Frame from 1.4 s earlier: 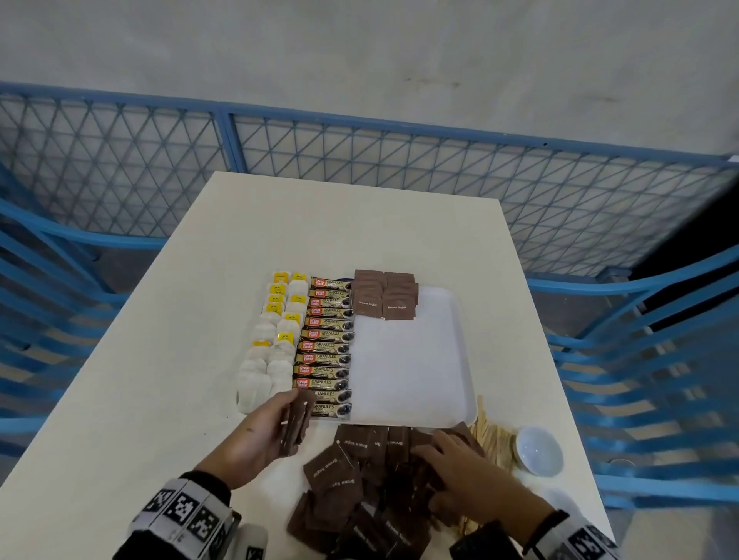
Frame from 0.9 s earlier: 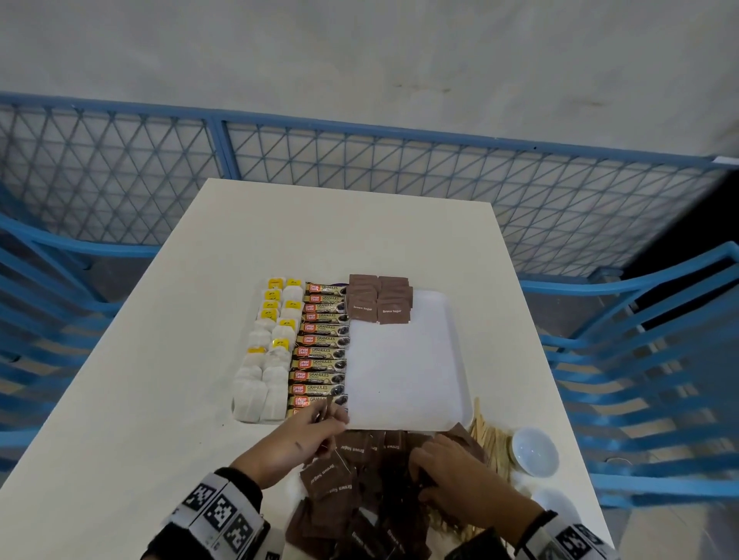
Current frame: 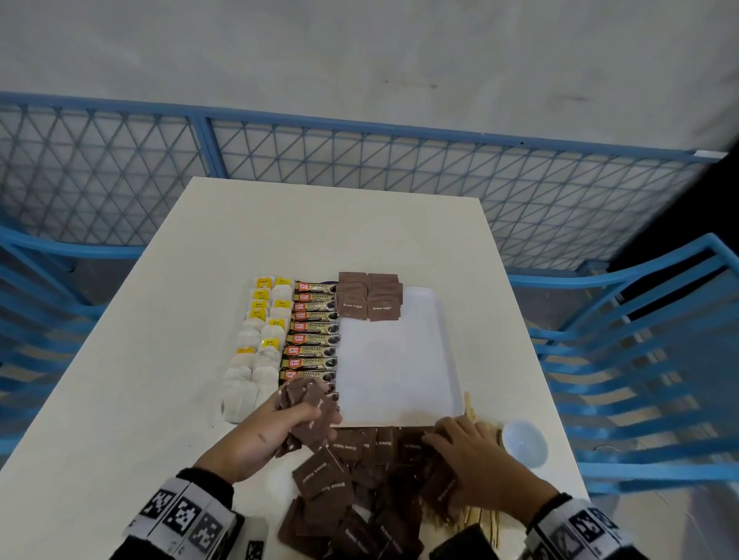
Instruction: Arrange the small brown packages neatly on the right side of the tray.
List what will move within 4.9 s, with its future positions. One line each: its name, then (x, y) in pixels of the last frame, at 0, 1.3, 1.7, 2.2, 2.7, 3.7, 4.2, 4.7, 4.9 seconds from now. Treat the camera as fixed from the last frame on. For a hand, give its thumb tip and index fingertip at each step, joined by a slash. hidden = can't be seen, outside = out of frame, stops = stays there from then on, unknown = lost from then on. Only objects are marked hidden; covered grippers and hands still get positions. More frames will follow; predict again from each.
bunch of brown sugar packets: (308, 413) (328, 376) (311, 378) (305, 378) (290, 377) (281, 368) (279, 373) (287, 365) (284, 360)
brown sugar packet: hidden hidden (371, 360) (366, 350) (373, 341) (351, 308) stops
brown sugar packet: hidden hidden hidden hidden hidden hidden (300, 342) (378, 309) (383, 310)
left hand: (317, 411)/(333, 398) (338, 369)/(353, 362) (323, 373)/(337, 363) (317, 371)/(329, 348) (304, 371)/(314, 353) (289, 352)/(295, 337) (285, 353)/(293, 339) (288, 368)/(297, 349) (293, 367)/(295, 342)
right hand: (444, 496)/(420, 432) (338, 377)/(355, 362) (357, 360)/(344, 348) (358, 344)/(345, 344) (381, 342)/(381, 336) (334, 313)/(342, 319) (313, 359)/(314, 354) (393, 321)/(395, 320) (398, 319)/(402, 318)

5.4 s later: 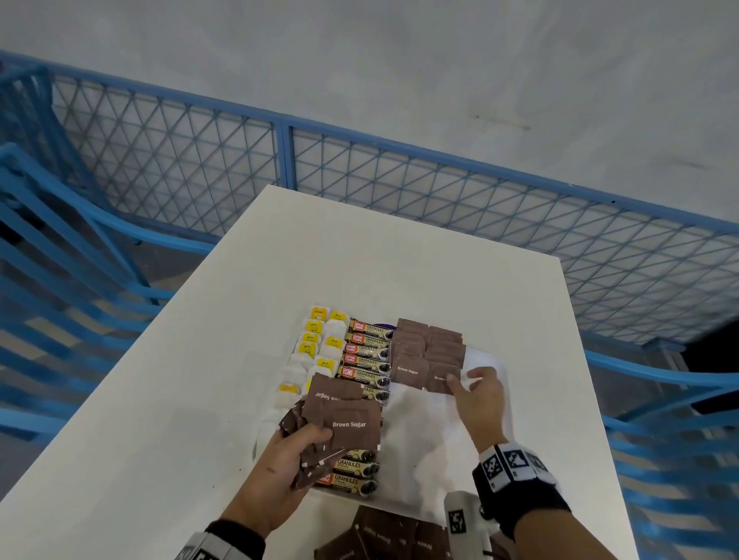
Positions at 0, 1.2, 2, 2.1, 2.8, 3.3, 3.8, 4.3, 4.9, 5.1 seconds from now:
bunch of brown sugar packets: (331, 428) (318, 431) (322, 433) (324, 434) (326, 447) (330, 446) (332, 444) (328, 445) (307, 459) (305, 452)
brown sugar packet: (352, 424) (415, 384) (405, 378) (406, 380) (406, 380) (406, 380) (406, 380) (406, 380) (406, 380) hidden
brown sugar packet: hidden (322, 405) (328, 407) (331, 407) (417, 403) (445, 400) (440, 386) (446, 388) stops
brown sugar packet: hidden hidden hidden hidden (338, 438) (343, 439) (344, 434) (354, 430) (413, 410) (407, 396)
left hand: (330, 435)/(344, 406) (323, 415)/(331, 394) (331, 418)/(337, 395) (333, 421)/(340, 396) (335, 438)/(348, 411) (339, 437)/(349, 414) (341, 437)/(349, 409) (345, 435)/(354, 416) (322, 439)/(332, 426) (317, 426)/(330, 417)
right hand: (449, 373)/(465, 375) (423, 395)/(431, 392) (403, 374)/(412, 382) (383, 377)/(387, 393) (423, 391)/(413, 383) (447, 403)/(453, 396) (443, 386)/(454, 366) (348, 449)/(358, 442) (419, 414)/(422, 405) (410, 398)/(420, 392)

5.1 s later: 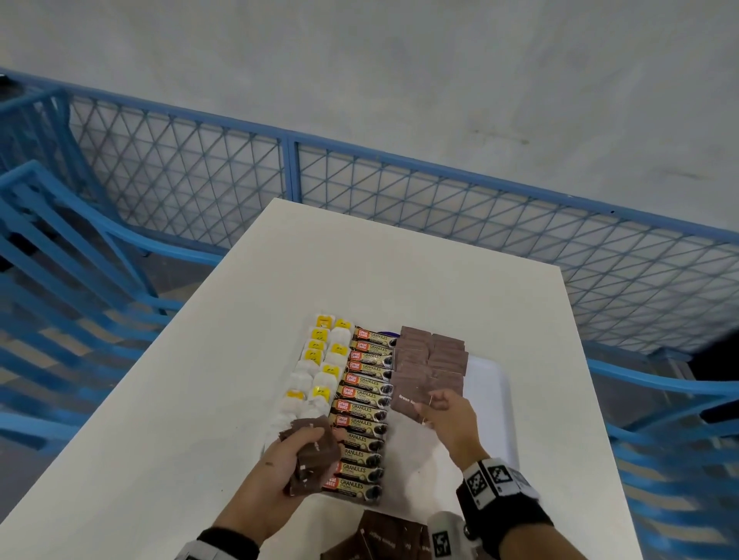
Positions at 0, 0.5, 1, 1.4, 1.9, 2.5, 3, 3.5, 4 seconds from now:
bunch of brown sugar packets: (312, 455) (321, 446) (334, 447) (330, 449) (333, 444) (339, 444) (337, 457) (338, 449) (343, 450)
brown sugar packet: hidden (329, 429) (359, 426) (426, 401) (445, 401) stops
brown sugar packet: hidden hidden hidden (343, 435) (351, 431) (361, 425) (393, 413) (407, 407) (410, 396)
left hand: (323, 429)/(336, 421) (325, 430)/(346, 408) (345, 429)/(356, 418) (343, 436)/(349, 418) (339, 429)/(349, 412) (358, 431)/(358, 423) (349, 445)/(359, 436) (348, 439)/(357, 426) (349, 438)/(362, 423)
right hand: (414, 405)/(423, 399) (413, 393)/(425, 380) (354, 441)/(361, 437) (428, 413)/(420, 397) (451, 407)/(462, 408) (383, 401)/(383, 410) (393, 421)/(395, 417) (411, 407)/(418, 403) (365, 415)/(373, 428)

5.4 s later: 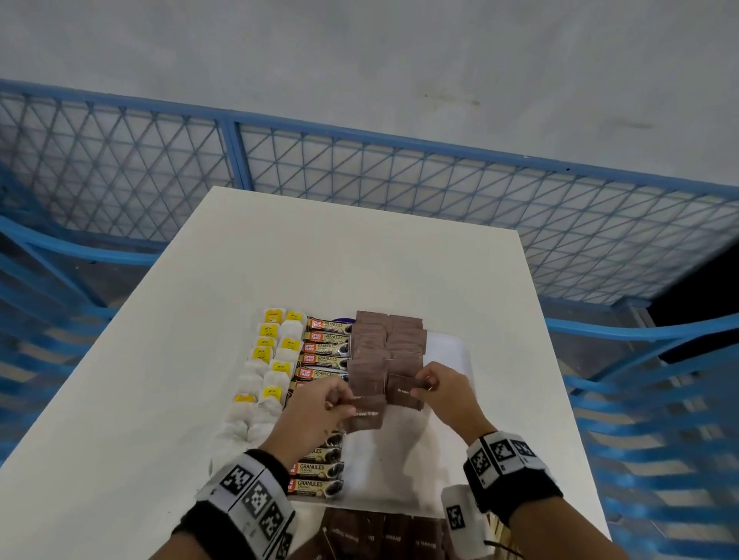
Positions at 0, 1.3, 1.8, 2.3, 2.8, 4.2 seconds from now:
thick bunch of brown sugar packets: hidden (333, 554) (325, 559) (357, 535) (372, 529) (312, 494)
brown sugar packet: hidden hidden (479, 550) (479, 550) (479, 550) (467, 531)
left hand: (353, 410)/(355, 404) outside/(325, 532) outside/(320, 558) (345, 547)/(352, 508) (347, 529)/(377, 498) (326, 465)/(346, 458)
right hand: (417, 393)/(419, 385) (407, 528)/(424, 521) (384, 538)/(395, 513) (375, 553)/(390, 515) (373, 550)/(378, 510) (453, 509)/(465, 491)

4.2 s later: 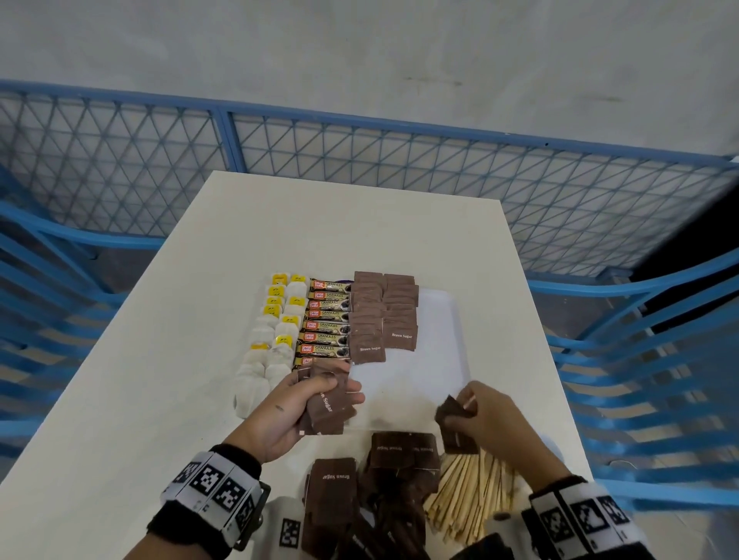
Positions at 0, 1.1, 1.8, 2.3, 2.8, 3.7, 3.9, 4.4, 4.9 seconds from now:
thick bunch of brown sugar packets: (327, 400) (316, 448) (323, 497) (335, 500) (350, 487) (312, 412) (305, 408) (314, 404) (320, 393)
left hand: (337, 379)/(353, 371) (326, 467)/(344, 446) (321, 527)/(342, 451) (329, 529)/(343, 453) (336, 495)/(347, 452) (321, 394)/(344, 387) (318, 361)/(345, 365) (341, 372)/(347, 378) (325, 343)/(358, 354)
right hand: (445, 416)/(455, 403) (353, 548)/(352, 495) (397, 525)/(383, 482) (396, 541)/(389, 493) (385, 520)/(383, 496) (330, 383)/(325, 352) (319, 375)/(313, 356) (287, 441)/(295, 322) (302, 437)/(302, 338)

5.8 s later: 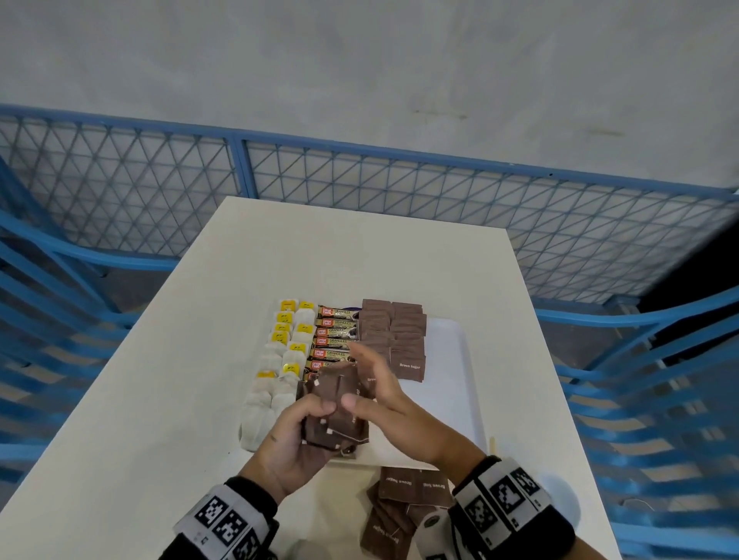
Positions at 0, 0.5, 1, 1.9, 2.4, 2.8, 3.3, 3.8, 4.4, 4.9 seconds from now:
thick bunch of brown sugar packets: (335, 410) (317, 413) (293, 406) (293, 396) (297, 407) (295, 406) (295, 404) (294, 403) (296, 403) (299, 414)
brown sugar packet: hidden (364, 401) (412, 394) (406, 360) (397, 363) hidden hidden hidden hidden hidden
brown sugar packet: hidden hidden (301, 389) (298, 374) (309, 379) (357, 360) (403, 371) (405, 378) (406, 375) (395, 370)
left hand: (340, 426)/(364, 396) (323, 427)/(342, 375) (294, 420)/(313, 370) (293, 410)/(312, 367) (303, 413)/(326, 381) (299, 412)/(322, 384) (298, 411)/(319, 381) (297, 410)/(318, 380) (300, 410)/(320, 381) (301, 415)/(327, 393)
right hand: (339, 396)/(346, 343) (355, 394)/(358, 391) (413, 397)/(408, 395) (402, 366)/(414, 347) (315, 395)/(327, 381) (359, 364)/(358, 375) (422, 361)/(410, 365) (413, 386)/(418, 370) (406, 375)/(422, 351) (308, 396)/(323, 384)

